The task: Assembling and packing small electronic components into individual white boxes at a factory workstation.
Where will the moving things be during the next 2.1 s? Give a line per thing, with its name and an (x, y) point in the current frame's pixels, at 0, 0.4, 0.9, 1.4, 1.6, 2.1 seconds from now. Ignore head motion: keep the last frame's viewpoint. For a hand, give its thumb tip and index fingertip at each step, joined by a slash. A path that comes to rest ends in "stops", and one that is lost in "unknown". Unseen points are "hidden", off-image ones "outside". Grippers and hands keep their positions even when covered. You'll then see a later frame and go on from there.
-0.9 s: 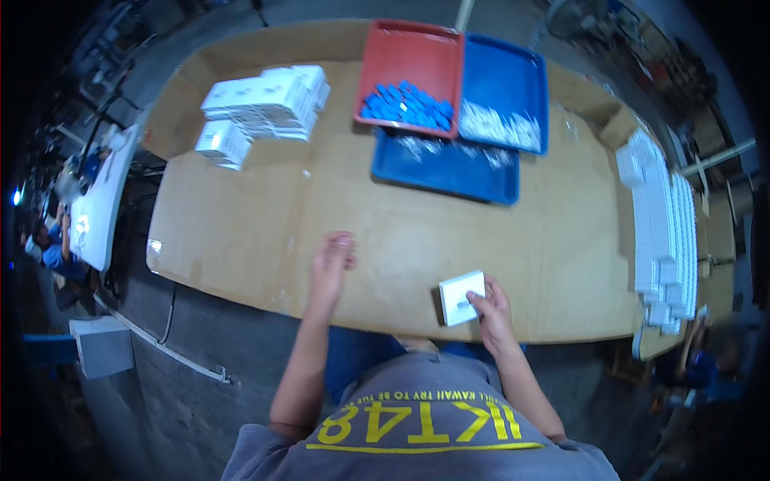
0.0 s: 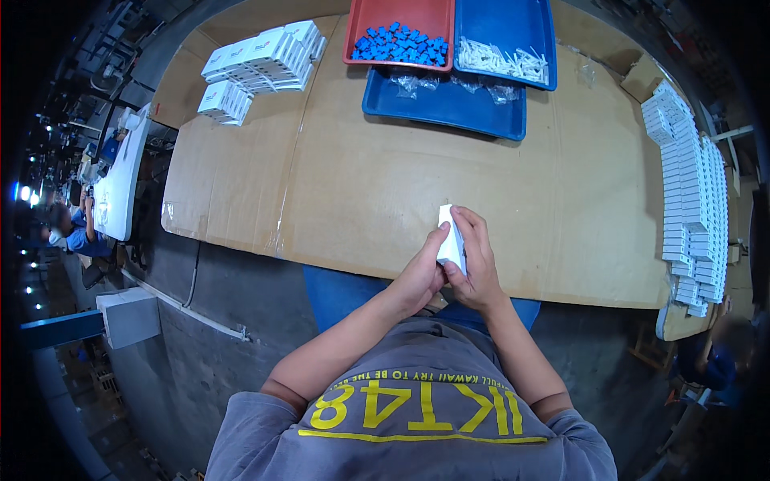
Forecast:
small white cardboard box: (451, 239) (445, 237) (442, 235) (440, 233) (439, 231) (424, 219)
left hand: (441, 223)/(466, 234) (436, 222)/(459, 230) (435, 223)/(453, 236) (434, 226)/(456, 242) (432, 223)/(453, 232) (421, 217)/(415, 185)
right hand: (439, 262)/(453, 211) (435, 261)/(447, 211) (442, 262)/(448, 211) (445, 259)/(446, 212) (444, 256)/(446, 208) (428, 244)/(432, 213)

